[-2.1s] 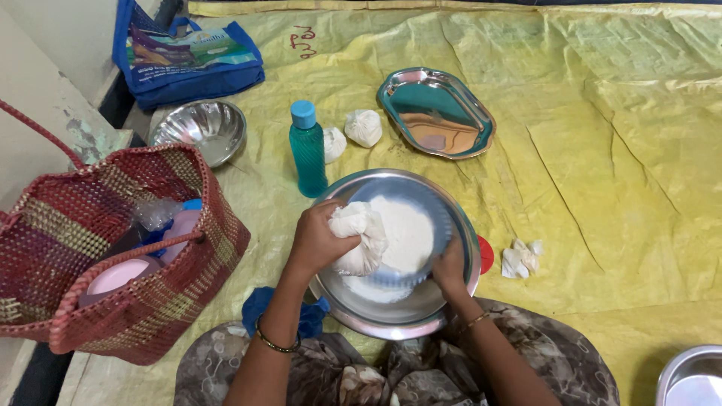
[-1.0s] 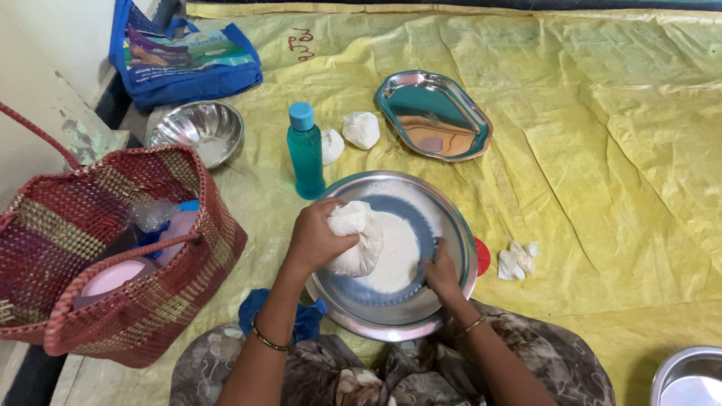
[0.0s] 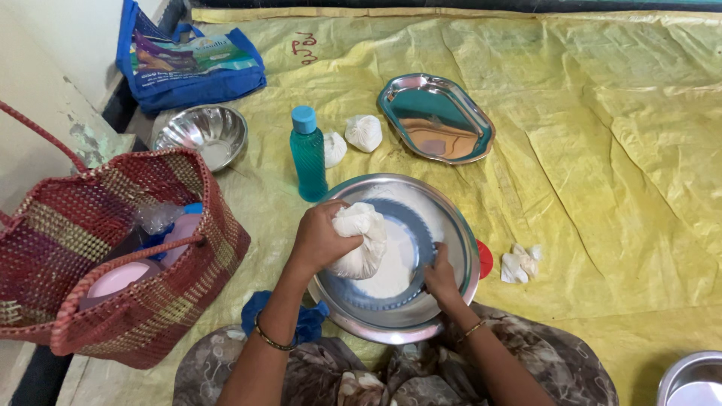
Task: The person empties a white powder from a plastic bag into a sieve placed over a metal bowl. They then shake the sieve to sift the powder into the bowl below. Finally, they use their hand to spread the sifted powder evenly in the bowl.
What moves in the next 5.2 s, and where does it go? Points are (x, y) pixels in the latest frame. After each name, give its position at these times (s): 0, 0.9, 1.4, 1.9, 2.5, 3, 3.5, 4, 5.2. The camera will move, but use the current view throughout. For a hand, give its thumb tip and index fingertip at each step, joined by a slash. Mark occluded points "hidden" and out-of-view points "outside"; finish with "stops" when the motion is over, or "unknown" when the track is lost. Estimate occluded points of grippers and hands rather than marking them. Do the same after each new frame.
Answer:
translucent plastic flour bag: (359, 240) (362, 237) (360, 227) (360, 220) (373, 231) (361, 221) stops
round blue sieve: (379, 254) (379, 255) (379, 255) (379, 255) (379, 255) (376, 254) (389, 241) (384, 244) (385, 232)
left hand: (360, 235)/(351, 210) (365, 225)/(357, 205) (345, 209)/(345, 192) (348, 206)/(348, 187) (374, 229)/(374, 209) (363, 214)/(367, 194) stops
right hand: (428, 265)/(439, 243) (392, 239)/(388, 239) (411, 229)/(410, 230) (408, 211)/(405, 210) (406, 210)/(402, 202) (417, 254)/(423, 239) (429, 254)/(436, 233) stops

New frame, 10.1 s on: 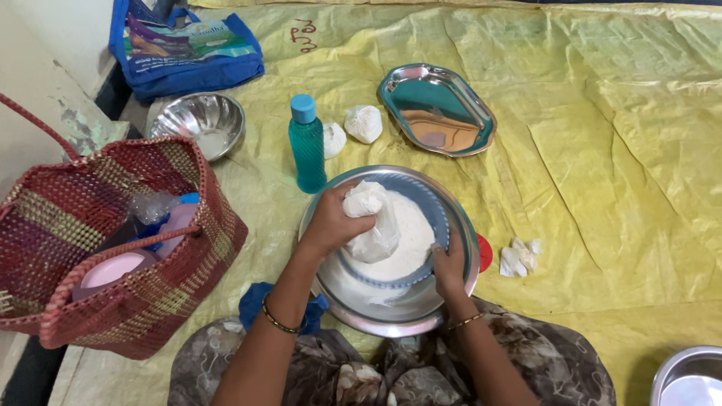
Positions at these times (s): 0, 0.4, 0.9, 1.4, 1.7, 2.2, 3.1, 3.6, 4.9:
round blue sieve: (391, 229) (388, 237) (382, 242) (380, 245) (389, 228) (395, 224) (395, 235) (399, 225) (407, 231)
right hand: (433, 247)/(442, 224) (436, 248)/(445, 225) (432, 251)/(440, 228) (427, 254)/(435, 231) (426, 252)/(436, 232) (430, 252)/(441, 230) (436, 250)/(444, 226) (437, 253)/(447, 227) (450, 250)/(456, 222)

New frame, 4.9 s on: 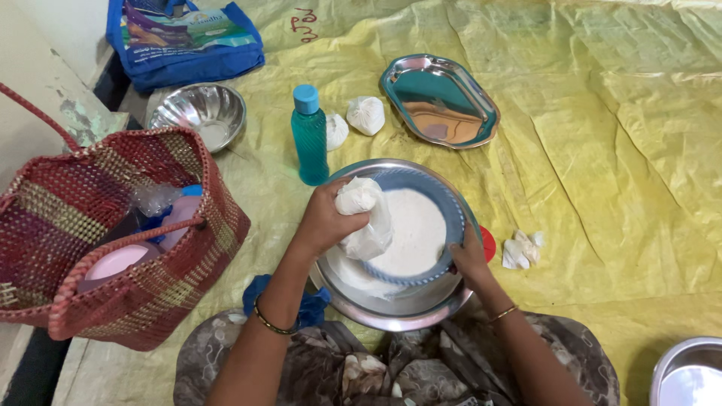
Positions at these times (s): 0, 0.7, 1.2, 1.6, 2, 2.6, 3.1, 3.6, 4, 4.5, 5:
translucent plastic flour bag: (364, 218) (377, 219) (377, 219) (389, 217) (391, 219) (380, 230) (390, 228) (387, 230) (383, 236) (388, 231) (400, 224)
round blue sieve: (406, 227) (395, 234) (398, 229) (386, 246) (386, 248) (386, 248) (390, 253) stops
left hand: (367, 214)/(365, 187) (381, 218)/(380, 192) (382, 217)/(385, 192) (401, 214)/(399, 183) (403, 203)/(401, 175) (396, 207)/(394, 194) (406, 212)/(400, 188) (393, 203)/(388, 188) (398, 207)/(395, 191) (362, 209)/(357, 194) (374, 230)/(365, 222)
right hand: (450, 247)/(456, 218) (435, 258)/(444, 231) (437, 254)/(444, 228) (429, 263)/(439, 240) (424, 262)/(439, 242) (431, 259)/(442, 243) (421, 208)/(427, 201) (434, 202)/(437, 188) (421, 206)/(422, 200) (432, 190)/(437, 188) (434, 188)/(439, 185)

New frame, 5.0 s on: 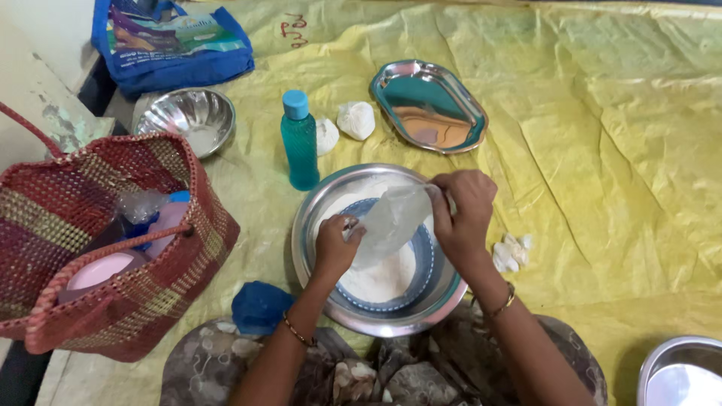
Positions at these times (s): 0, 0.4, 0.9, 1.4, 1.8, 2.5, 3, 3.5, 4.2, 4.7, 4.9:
translucent plastic flour bag: (389, 223) (386, 232) (384, 225) (386, 230) (390, 221) (385, 225) (383, 212) (372, 219) (350, 212) (344, 193) (326, 211)
left hand: (364, 229)/(355, 221) (350, 212)/(336, 194) (378, 192)/(372, 178) (400, 184)/(394, 175) (382, 182)/(380, 175) (391, 182)/(386, 171) (378, 171)/(371, 162) (339, 164)/(336, 155) (312, 156)/(312, 152) (343, 240)/(320, 182) (309, 218)/(306, 196)
right hand: (423, 186)/(428, 183) (405, 194)/(408, 176) (412, 230)/(427, 207) (413, 226)/(420, 223) (431, 226)/(436, 218) (435, 229)/(439, 223) (429, 233)/(430, 227) (422, 238)/(417, 221) (386, 274)/(392, 221) (348, 219)/(347, 213) (341, 223)/(339, 211)

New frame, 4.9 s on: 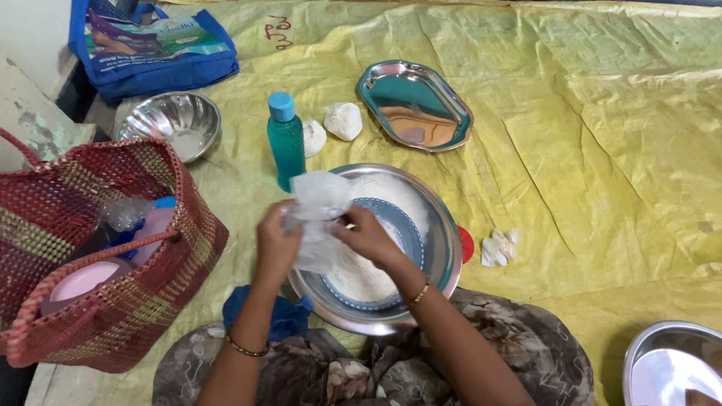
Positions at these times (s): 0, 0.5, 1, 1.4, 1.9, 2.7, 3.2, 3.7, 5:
translucent plastic flour bag: (317, 218) (244, 269) (245, 262) stops
round blue sieve: (368, 254) (365, 257) (373, 231) (376, 226) (375, 219) (372, 229) (375, 224) (381, 219) (374, 228)
left hand: (300, 225)/(296, 203) (270, 266)/(268, 260) (292, 261)/(279, 252) (292, 260)/(283, 257) (292, 260)/(284, 253) (289, 259)/(284, 257) (278, 244)/(265, 240) (299, 268)/(281, 256) (292, 256)/(279, 240)
right hand: (332, 229)/(330, 217) (411, 237)/(416, 236) (417, 240)/(421, 220) (419, 239)/(427, 216) (413, 248)/(422, 230) (416, 242)/(426, 219) (420, 241)/(433, 217) (424, 239)/(436, 217) (419, 242)/(429, 220)

